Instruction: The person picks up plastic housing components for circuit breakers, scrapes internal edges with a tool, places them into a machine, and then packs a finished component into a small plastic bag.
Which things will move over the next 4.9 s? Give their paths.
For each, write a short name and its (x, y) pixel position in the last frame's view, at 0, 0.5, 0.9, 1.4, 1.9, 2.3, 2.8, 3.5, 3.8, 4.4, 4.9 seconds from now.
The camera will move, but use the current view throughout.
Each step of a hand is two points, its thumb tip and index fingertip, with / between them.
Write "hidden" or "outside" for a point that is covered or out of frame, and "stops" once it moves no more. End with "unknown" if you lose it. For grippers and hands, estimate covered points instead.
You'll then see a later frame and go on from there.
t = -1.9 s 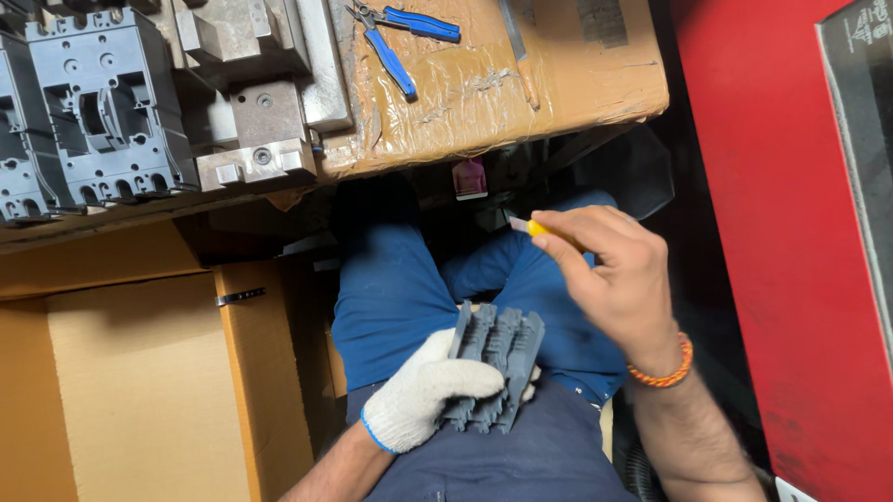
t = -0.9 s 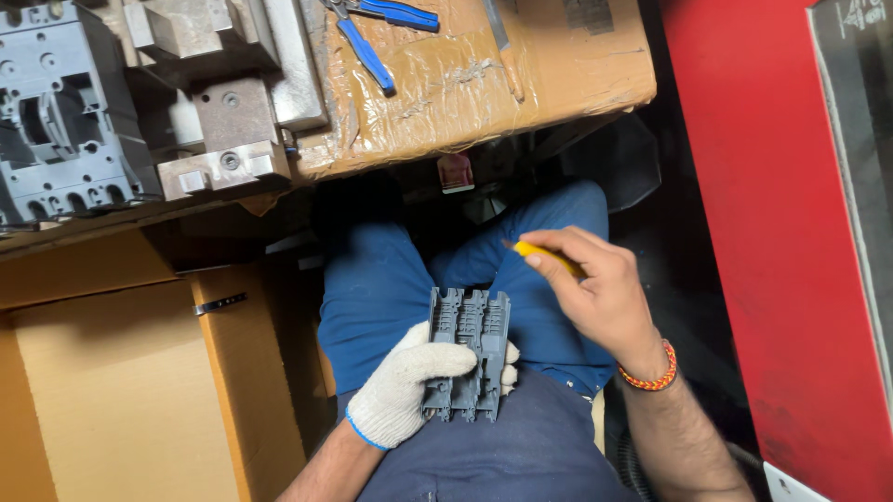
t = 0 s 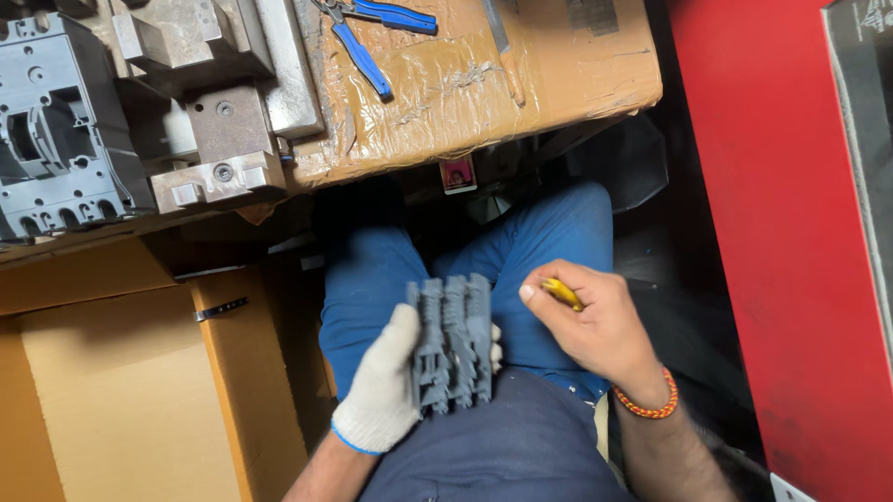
yellow utility knife: (561, 293) (493, 314) (455, 353) (458, 351) (460, 353) (478, 343) (490, 331) (485, 324) (488, 335) (441, 336) (437, 331)
gray plastic breaker housing: (451, 344) (411, 349) (422, 368) (433, 378) (433, 380) (429, 372) (421, 341) (384, 308) (384, 310) (398, 331) (404, 330)
left hand: (421, 310)/(478, 308) (383, 317)/(432, 281) (426, 317)/(449, 318) (440, 321)/(451, 326) (441, 322)/(458, 322) (434, 318)/(454, 324) (408, 317)/(434, 298) (345, 320)/(376, 257) (350, 348)/(373, 263) (404, 361)/(397, 312) (386, 351)/(398, 334)
right hand: (525, 290)/(525, 288) (509, 323)/(486, 296) (484, 359)/(460, 345) (476, 358)/(459, 346) (472, 365)/(464, 353) (474, 353)/(462, 345) (491, 341)/(489, 323) (494, 336)/(483, 320) (488, 343)/(478, 327) (462, 358)/(458, 335) (459, 347)/(460, 328)

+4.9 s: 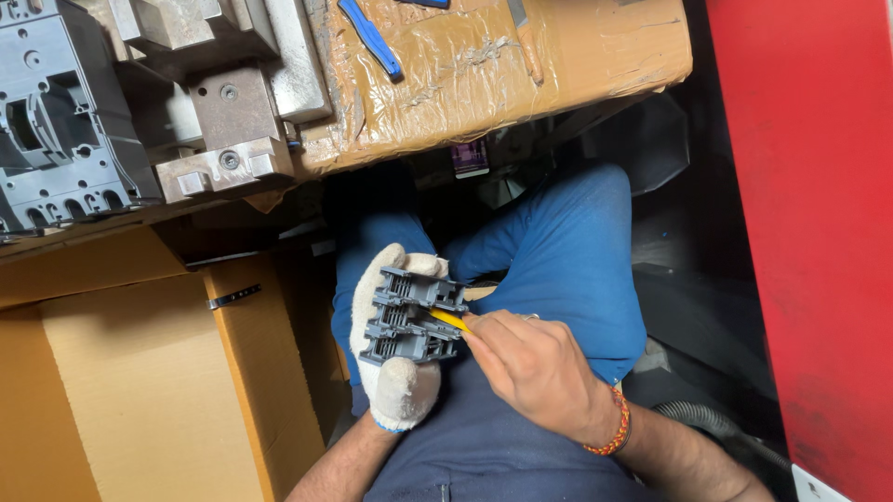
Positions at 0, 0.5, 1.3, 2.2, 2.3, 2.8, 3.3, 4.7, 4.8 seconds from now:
yellow utility knife: (449, 319) (476, 339) (525, 282) outside outside outside stops
gray plastic breaker housing: (414, 317) (423, 330) (398, 284) (379, 268) (379, 265) (396, 264) (360, 306) (186, 72) (164, 42)
left hand: (397, 337)/(408, 321) (437, 376)/(418, 292) (331, 252)/(366, 228) (334, 227)/(407, 201) (337, 225)/(408, 203) (357, 226)/(418, 205) (411, 304)/(314, 191) (288, 28)/outside outside
right hand: (472, 336)/(473, 317) (476, 354)/(475, 339) (531, 308)/(526, 289) (574, 18)/outside (577, 36)/outside (478, 236)/(475, 227) (447, 253)/(449, 248) stops

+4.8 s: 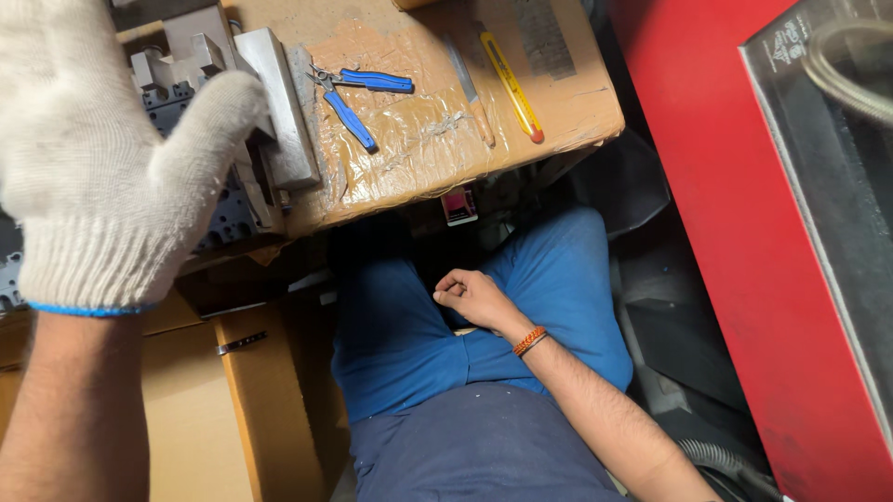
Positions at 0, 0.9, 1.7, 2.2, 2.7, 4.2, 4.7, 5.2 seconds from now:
gray plastic breaker housing: hidden outside (84, 51) (90, 93) (90, 120) (82, 152) stops
left hand: (259, 132)/(119, 2) (146, 45)/outside (66, 30)/(14, 13) (166, 98)/(26, 28) (169, 161)/(22, 92) (403, 283)/(397, 269) (403, 278)/(397, 264) (412, 299)/(402, 281)

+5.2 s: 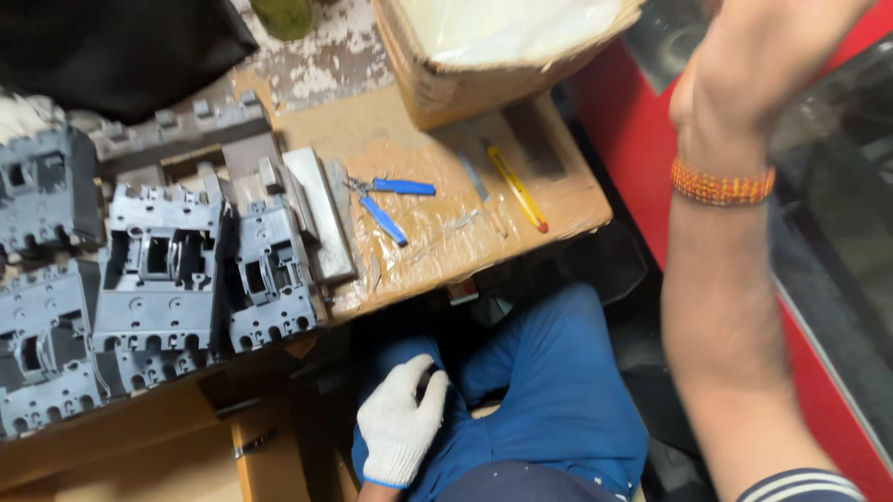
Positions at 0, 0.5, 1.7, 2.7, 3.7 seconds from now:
small clear plastic bag: hidden (548, 385) (510, 421) (487, 374) (471, 357)
left hand: (443, 375)/(431, 358) (497, 397)/(457, 330) (505, 418)/(493, 448) (512, 416)/(486, 434) (483, 390)/(486, 377)
right hand: outside (562, 370)/(542, 355) (511, 381)/(511, 388) (514, 383)/(510, 376) (498, 394)/(505, 377)

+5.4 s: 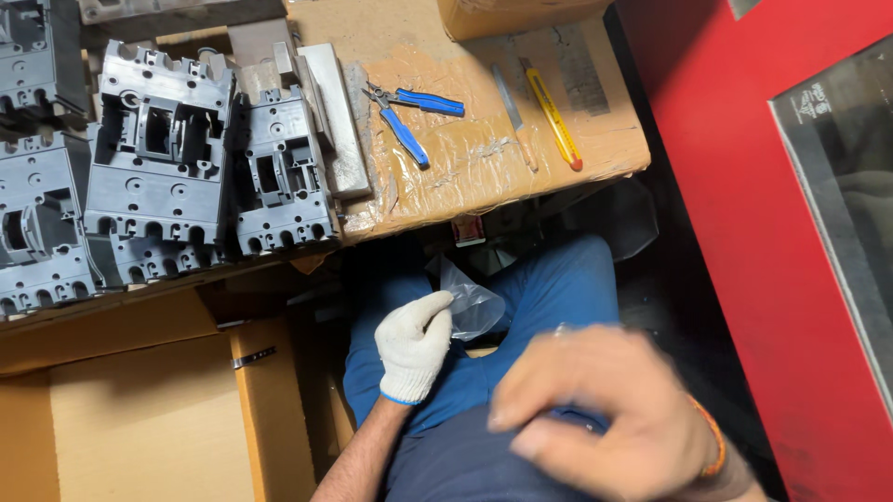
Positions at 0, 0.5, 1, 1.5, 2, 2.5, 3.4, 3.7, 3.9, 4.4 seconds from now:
gray plastic breaker housing: (160, 144) (160, 144) (160, 144) (129, 168) (211, 297) (512, 305) (518, 325) (509, 333) (507, 333) (503, 361)
small clear plastic bag: (470, 303) (461, 299) (466, 300) (471, 301) (475, 310) (464, 299) (463, 292) (478, 297) (469, 298) (489, 332)
left hand: (442, 309)/(444, 295) (435, 307)/(438, 294) (445, 310)/(446, 302) (444, 307)/(450, 294) (446, 300)/(443, 297) (448, 294)/(443, 282) (487, 314)/(488, 305) (490, 317)/(493, 310) (490, 318)/(491, 308) (484, 338)/(488, 328)
right hand: (555, 429)/(530, 403) outside/(489, 501) (420, 363)/(360, 331) (119, 169)/outside (291, 291)/(220, 235) (536, 328)/(543, 296) (534, 329)/(539, 313) (519, 346)/(527, 314) (521, 337)/(520, 312) (504, 349)/(495, 323)

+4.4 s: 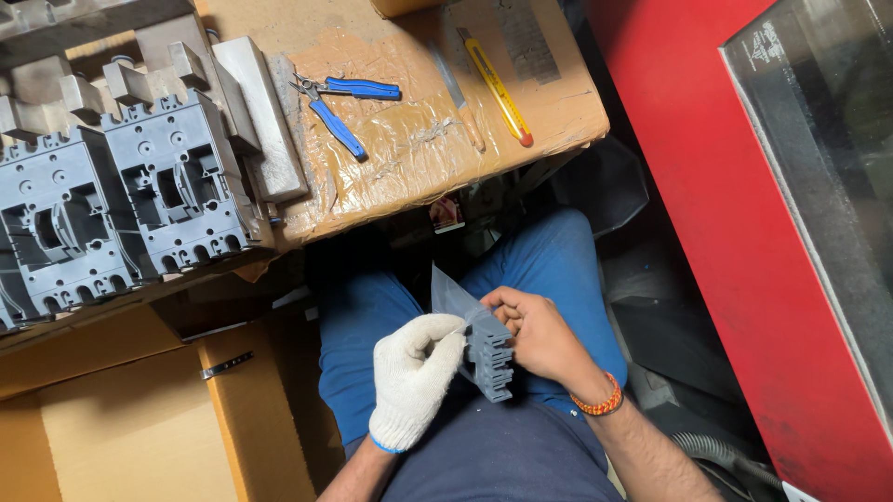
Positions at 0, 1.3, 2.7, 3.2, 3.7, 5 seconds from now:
gray plastic breaker housing: (486, 356) (465, 332) (428, 351) (417, 359) (102, 485) hidden
small clear plastic bag: (466, 328) (461, 325) (427, 348) (424, 361) (103, 481) hidden
left hand: (457, 335)/(462, 324) (427, 347)/(444, 335) (430, 375)/(412, 328) (420, 367)/(402, 335) (117, 483)/(95, 482) (230, 451)/(184, 423)
right hand: (486, 343)/(476, 316) (459, 370)/(450, 298) (426, 378)/(410, 349) (448, 319)/(434, 303) (452, 303)/(449, 291) (443, 334)/(445, 331)

